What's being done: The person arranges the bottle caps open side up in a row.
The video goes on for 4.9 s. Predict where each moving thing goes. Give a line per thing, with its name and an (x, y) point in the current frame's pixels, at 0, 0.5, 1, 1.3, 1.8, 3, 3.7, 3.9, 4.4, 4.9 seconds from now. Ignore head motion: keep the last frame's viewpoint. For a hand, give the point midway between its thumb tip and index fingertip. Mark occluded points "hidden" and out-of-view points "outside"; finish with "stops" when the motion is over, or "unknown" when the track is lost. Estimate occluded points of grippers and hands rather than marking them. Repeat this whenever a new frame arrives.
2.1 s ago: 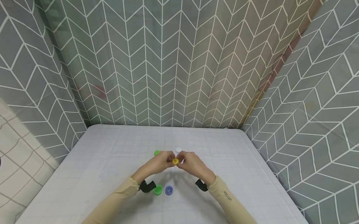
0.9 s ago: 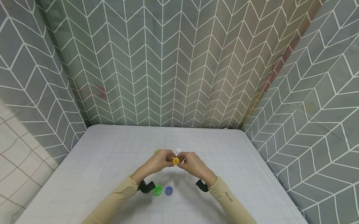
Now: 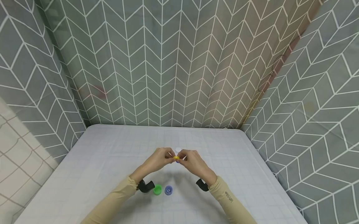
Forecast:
yellow bottle cap: (176, 158) (177, 158) (176, 157) (176, 158) (176, 159) (181, 178) (179, 185) stops
left hand: (174, 161) (175, 160) (175, 159) (175, 160) (175, 162) (179, 183) (177, 190) stops
right hand: (176, 162) (176, 161) (175, 159) (175, 159) (176, 161) (182, 183) (178, 191) stops

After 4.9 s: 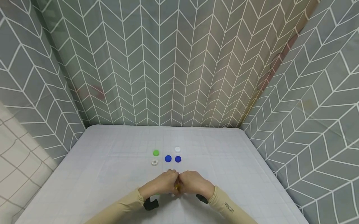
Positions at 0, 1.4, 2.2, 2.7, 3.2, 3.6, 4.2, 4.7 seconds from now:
left hand: (178, 192) (177, 165) (175, 158) (175, 162) (172, 165) (173, 165) (176, 162) (178, 162)
right hand: (178, 191) (178, 161) (179, 158) (178, 160) (177, 163) (177, 163) (178, 162) (180, 162)

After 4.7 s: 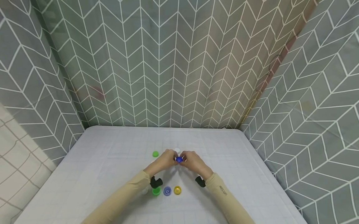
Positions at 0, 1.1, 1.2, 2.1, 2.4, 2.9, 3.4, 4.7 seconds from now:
dark blue bottle cap: (179, 159) (181, 162) (181, 162) (184, 162) (186, 161) (184, 162) (185, 163) (187, 183)
left hand: (177, 163) (180, 165) (180, 165) (182, 166) (183, 164) (183, 164) (183, 166) (186, 187)
right hand: (179, 163) (181, 165) (181, 166) (183, 166) (184, 165) (184, 166) (184, 165) (189, 187)

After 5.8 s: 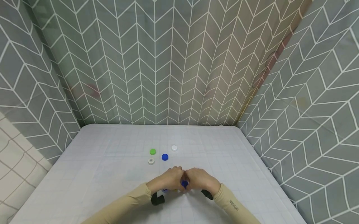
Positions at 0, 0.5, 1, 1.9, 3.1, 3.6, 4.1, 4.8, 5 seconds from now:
left hand: (183, 189) (184, 189) (183, 184) (168, 167) (161, 158) (161, 160) (162, 161) (164, 161) (166, 161)
right hand: (185, 190) (185, 189) (183, 182) (173, 164) (166, 159) (165, 159) (164, 160) (165, 160) (167, 161)

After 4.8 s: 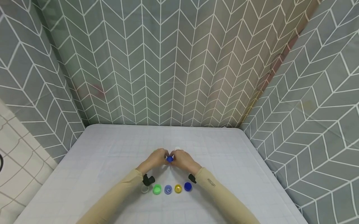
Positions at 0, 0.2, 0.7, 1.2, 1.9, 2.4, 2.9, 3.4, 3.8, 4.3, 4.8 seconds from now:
bright blue bottle cap: (170, 159) (172, 159) (176, 160) (178, 160) (178, 158) (179, 157) (180, 155) (180, 153) (181, 153) (181, 155) (182, 157)
left hand: (168, 162) (169, 162) (174, 164) (176, 164) (176, 161) (177, 160) (177, 158) (177, 157) (178, 157) (179, 157) (180, 160)
right hand: (169, 161) (171, 162) (175, 163) (177, 163) (177, 160) (178, 160) (179, 157) (179, 155) (180, 156) (179, 158) (181, 159)

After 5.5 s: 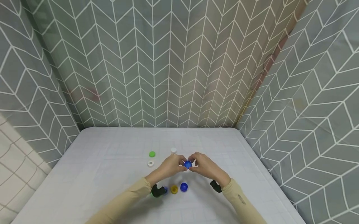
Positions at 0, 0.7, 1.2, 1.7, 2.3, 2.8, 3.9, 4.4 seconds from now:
bright blue bottle cap: (188, 164) (195, 175) (194, 181) (193, 184) (194, 183) (193, 186) stops
left hand: (186, 168) (193, 179) (192, 186) (191, 190) (190, 187) (182, 179) (153, 162) (142, 157)
right hand: (187, 167) (195, 177) (194, 184) (194, 189) (191, 187) (182, 178) (159, 164) (153, 161)

